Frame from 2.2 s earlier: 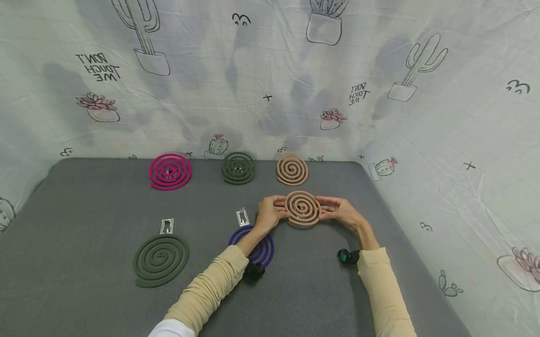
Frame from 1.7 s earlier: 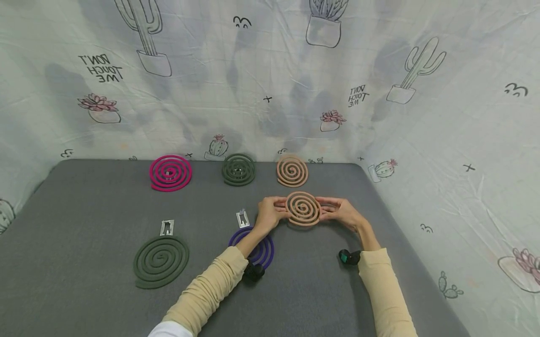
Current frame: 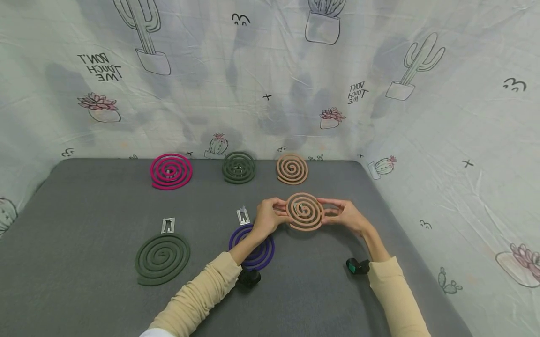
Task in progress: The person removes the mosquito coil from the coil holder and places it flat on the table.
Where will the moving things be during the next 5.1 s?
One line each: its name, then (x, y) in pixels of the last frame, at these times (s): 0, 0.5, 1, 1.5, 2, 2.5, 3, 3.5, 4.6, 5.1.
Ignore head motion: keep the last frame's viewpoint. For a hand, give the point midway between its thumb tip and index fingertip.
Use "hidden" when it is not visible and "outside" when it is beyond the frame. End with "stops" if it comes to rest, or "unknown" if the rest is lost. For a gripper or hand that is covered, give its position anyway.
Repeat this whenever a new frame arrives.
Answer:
tan mosquito coil: (305, 212) (304, 215) (305, 218) (305, 223) (307, 228) (310, 230) (312, 232) (311, 235) stops
left hand: (289, 213) (288, 216) (289, 220) (289, 224) (290, 230) (294, 230) (296, 232) (295, 236) stops
right hand: (318, 212) (318, 216) (319, 220) (319, 223) (321, 227) (323, 230) (324, 232) (324, 235) stops

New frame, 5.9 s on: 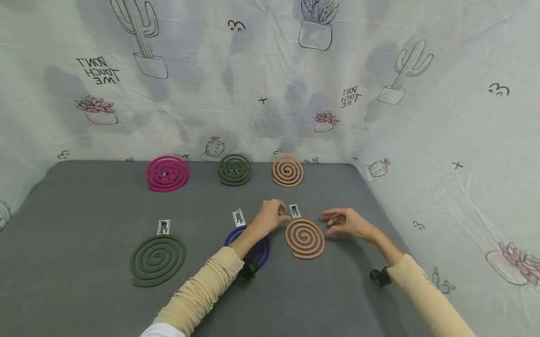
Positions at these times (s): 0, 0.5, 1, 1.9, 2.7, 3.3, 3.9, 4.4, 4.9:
tan mosquito coil: (288, 171) (288, 171) (288, 171) (289, 172) (288, 170) (288, 173) (285, 179) (288, 182) (288, 185)
left hand: (287, 217) (280, 181) (274, 171) (272, 175) (271, 173) (271, 177) (269, 178) (272, 182) (272, 186)
right hand: (323, 225) (328, 200) (309, 181) (300, 175) (299, 175) (300, 176) (298, 182) (300, 186) (300, 188)

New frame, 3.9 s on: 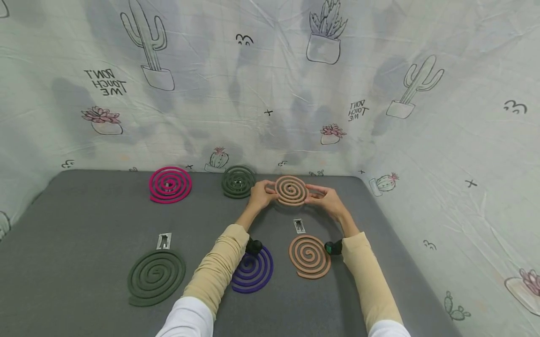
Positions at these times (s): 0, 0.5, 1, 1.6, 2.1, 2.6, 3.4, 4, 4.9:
tan mosquito coil: (290, 191) (293, 194) (293, 197) (296, 202) stops
left hand: (274, 190) (277, 194) (277, 198) stops
right hand: (303, 194) (305, 198) (305, 200) (307, 204) (306, 205) (305, 204) (306, 204) (307, 203) (310, 201)

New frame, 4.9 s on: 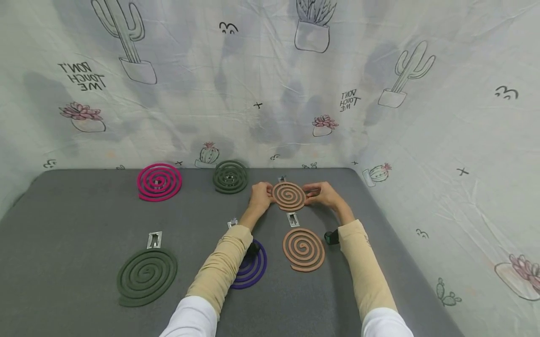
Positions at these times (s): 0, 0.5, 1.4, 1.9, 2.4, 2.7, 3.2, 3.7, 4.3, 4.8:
left hand: (272, 194) (259, 180) (215, 176) (210, 178) (209, 179) (210, 180) (209, 180) (210, 180) (211, 185) (211, 185)
right hand: (303, 195) (302, 192) (266, 181) (246, 181) (243, 181) (242, 180) (240, 180) (241, 179) (243, 183) (243, 186)

